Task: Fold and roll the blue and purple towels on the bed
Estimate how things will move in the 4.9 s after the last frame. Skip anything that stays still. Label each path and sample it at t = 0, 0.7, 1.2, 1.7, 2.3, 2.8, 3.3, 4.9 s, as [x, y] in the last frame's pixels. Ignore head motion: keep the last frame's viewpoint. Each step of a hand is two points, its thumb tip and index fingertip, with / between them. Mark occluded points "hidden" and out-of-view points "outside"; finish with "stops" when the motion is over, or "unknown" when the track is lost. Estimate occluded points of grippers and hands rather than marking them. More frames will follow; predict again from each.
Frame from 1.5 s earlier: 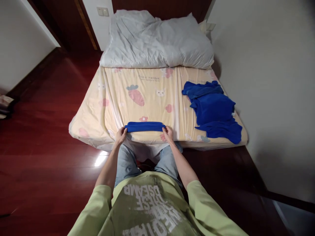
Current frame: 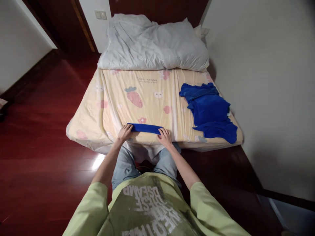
blue towel: [145, 128] [141, 139] [138, 143] [128, 149] [83, 124] [78, 121] [79, 122] [79, 116]
left hand: [132, 132]/[135, 127] [124, 153]/[130, 146] [139, 151]/[132, 134] [134, 147]/[135, 141] [89, 121]/[92, 120] [80, 118]/[80, 121] [81, 120]/[81, 123] [80, 129]/[78, 128]
right hand: [159, 134]/[158, 129] [161, 133]/[155, 129] [143, 134]/[136, 136] [135, 131]/[128, 135] [97, 106]/[92, 108] unknown

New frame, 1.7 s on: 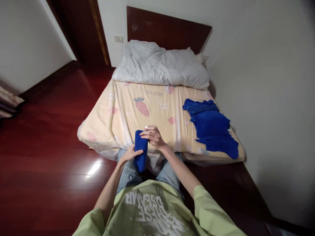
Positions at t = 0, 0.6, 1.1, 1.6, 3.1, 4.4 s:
blue towel: [141, 149] [103, 128] [95, 126] [96, 126] [97, 121] [98, 117]
left hand: [143, 150]/[143, 146] [104, 123]/[105, 123] [93, 120]/[92, 123] [94, 122]/[92, 125] [91, 130]/[89, 130] [149, 171]/[149, 172]
right hand: [146, 136]/[140, 138] [112, 111]/[107, 112] unknown

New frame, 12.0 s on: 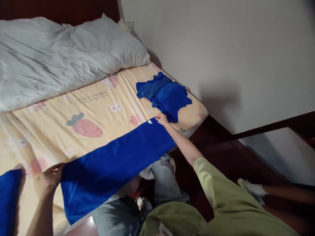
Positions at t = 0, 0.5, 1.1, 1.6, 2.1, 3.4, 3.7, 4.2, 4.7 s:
blue towel with white tag: [120, 163] [117, 159] [115, 154] [121, 153] stops
left hand: [64, 165]/[61, 167] [49, 159]/[46, 163] [77, 157]/[70, 152] [84, 186]/[74, 179] [83, 193]/[71, 187] [86, 189]/[75, 182] [99, 201]/[90, 193] [138, 213]/[137, 210] [137, 215]/[137, 210]
right hand: [155, 118]/[154, 118] [153, 113]/[153, 113] [147, 123]/[145, 117] [160, 138]/[159, 130] [161, 139]/[161, 131] [157, 135]/[156, 127] [158, 141]/[158, 134] [137, 173]/[136, 171] [132, 163]/[128, 160]

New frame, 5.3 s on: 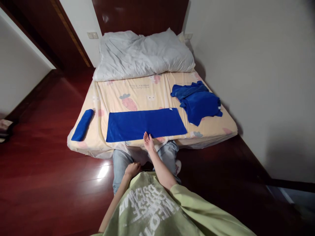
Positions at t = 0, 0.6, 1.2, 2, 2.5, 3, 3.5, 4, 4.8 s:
blue towel with white tag: [146, 125] [146, 125] [146, 125] [147, 123] [147, 123] [149, 116] [157, 99] [154, 97] [159, 112]
left hand: [140, 166]/[140, 166] [140, 165]/[141, 166] [138, 147]/[141, 147] [145, 112]/[146, 110] [145, 108]/[144, 110] [144, 91]/[143, 93] [131, 73]/[130, 72] [125, 69]/[122, 67] [137, 86]/[135, 86]
right hand: [149, 134]/[147, 132] [149, 134]/[147, 132] [148, 136]/[147, 134] [149, 138]/[147, 136] [149, 137]/[147, 136] [161, 126]/[159, 129] [190, 87]/[190, 96] [190, 75]/[190, 80] [191, 90]/[194, 91]

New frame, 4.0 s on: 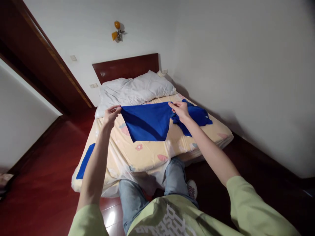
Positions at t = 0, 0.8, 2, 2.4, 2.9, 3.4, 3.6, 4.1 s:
blue towel with white tag: [147, 121] [154, 132] [151, 147] stops
left hand: [123, 108]/[121, 106] [133, 116]/[131, 117] [140, 163]/[140, 167] [139, 165]/[139, 168] [137, 137]/[138, 136] [136, 137]/[137, 137] stops
right hand: [168, 102]/[170, 105] [173, 111]/[176, 111] [170, 155]/[172, 156] [171, 156]/[173, 156] [159, 132]/[156, 130] [159, 130]/[158, 130] [159, 130]/[159, 130] [157, 130]/[158, 129]

